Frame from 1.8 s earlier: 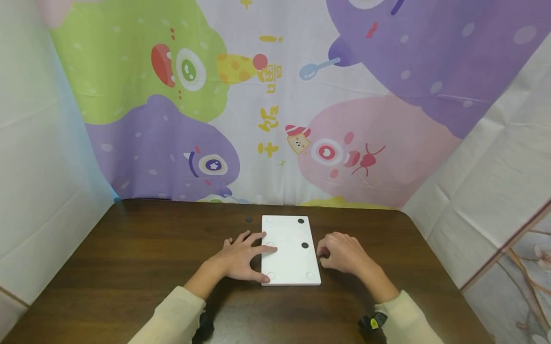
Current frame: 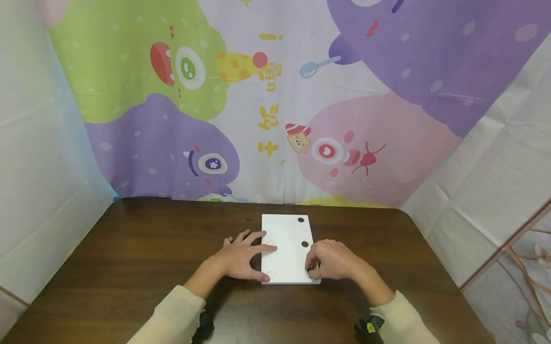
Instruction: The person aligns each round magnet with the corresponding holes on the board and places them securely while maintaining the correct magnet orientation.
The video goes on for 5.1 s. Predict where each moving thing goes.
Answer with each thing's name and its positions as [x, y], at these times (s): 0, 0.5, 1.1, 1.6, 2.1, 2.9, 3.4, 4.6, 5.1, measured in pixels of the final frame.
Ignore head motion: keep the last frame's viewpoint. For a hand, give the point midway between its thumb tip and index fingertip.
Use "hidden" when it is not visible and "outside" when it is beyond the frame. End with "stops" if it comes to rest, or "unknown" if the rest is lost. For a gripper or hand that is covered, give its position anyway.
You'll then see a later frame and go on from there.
right hand: [305, 268] [306, 271] [305, 271] [306, 271] [305, 270] [301, 260] [304, 256] [301, 243] [300, 239]

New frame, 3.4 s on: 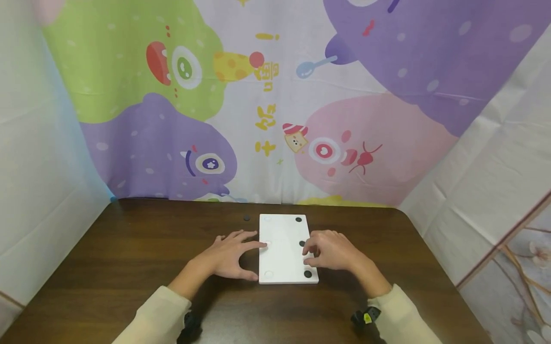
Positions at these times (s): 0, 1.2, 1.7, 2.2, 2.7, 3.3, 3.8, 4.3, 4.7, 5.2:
left hand: [261, 256] [246, 255] [243, 259] stops
right hand: [301, 255] [299, 243] [298, 239] [297, 234] stops

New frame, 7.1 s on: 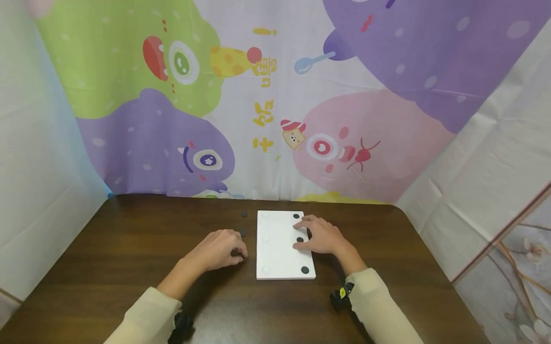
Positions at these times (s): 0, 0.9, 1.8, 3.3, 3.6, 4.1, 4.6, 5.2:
round black magnet: [243, 256] [253, 259] [265, 263] [266, 269] stops
left hand: [243, 254] [253, 255] [263, 260] [266, 267] [267, 266] [267, 264] [268, 260] [264, 255]

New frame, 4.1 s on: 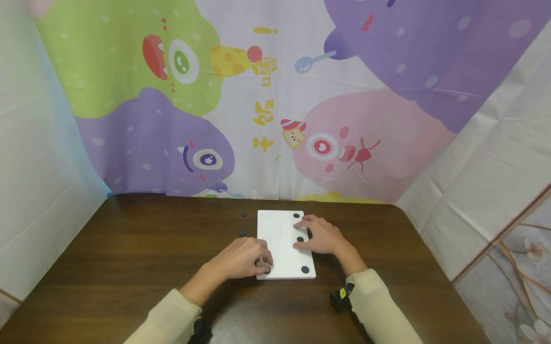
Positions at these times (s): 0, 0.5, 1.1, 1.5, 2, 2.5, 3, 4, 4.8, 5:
left hand: [267, 263] [268, 259] [264, 255] [260, 253] [255, 247] [252, 241] [249, 234] stops

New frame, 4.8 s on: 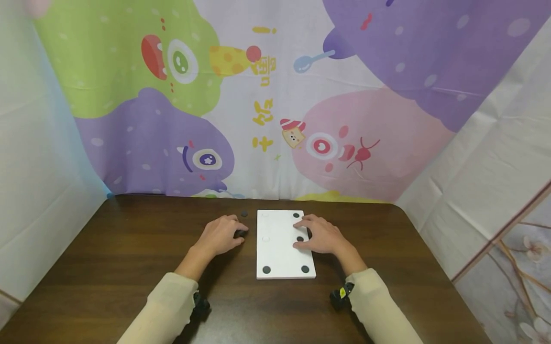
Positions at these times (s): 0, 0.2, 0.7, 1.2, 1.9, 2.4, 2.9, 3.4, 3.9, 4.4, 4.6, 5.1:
round black magnet: [242, 233] [242, 233] [242, 233] [241, 235] [241, 235] [242, 233] [245, 232] [249, 233] [255, 232] [260, 234] stops
left hand: [244, 232] [245, 233] [243, 234] [243, 235] [242, 235] [244, 232] [246, 232] [250, 231] [256, 231] [261, 232] stops

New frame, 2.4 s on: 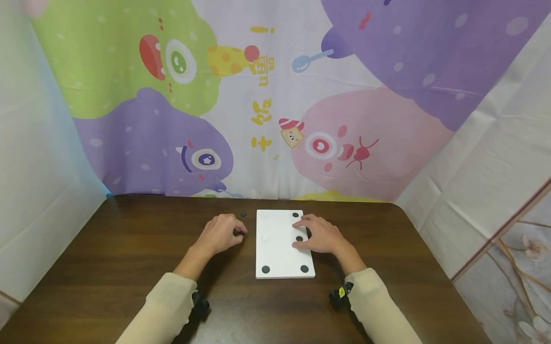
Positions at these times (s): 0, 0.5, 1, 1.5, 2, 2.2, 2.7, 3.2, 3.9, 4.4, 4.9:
round black magnet: [241, 233] [244, 232] [249, 232] [254, 232] [259, 234] [261, 234] [263, 235] stops
left hand: [243, 232] [245, 232] [249, 231] [256, 230] [261, 232] [262, 232] [263, 234] [263, 236] stops

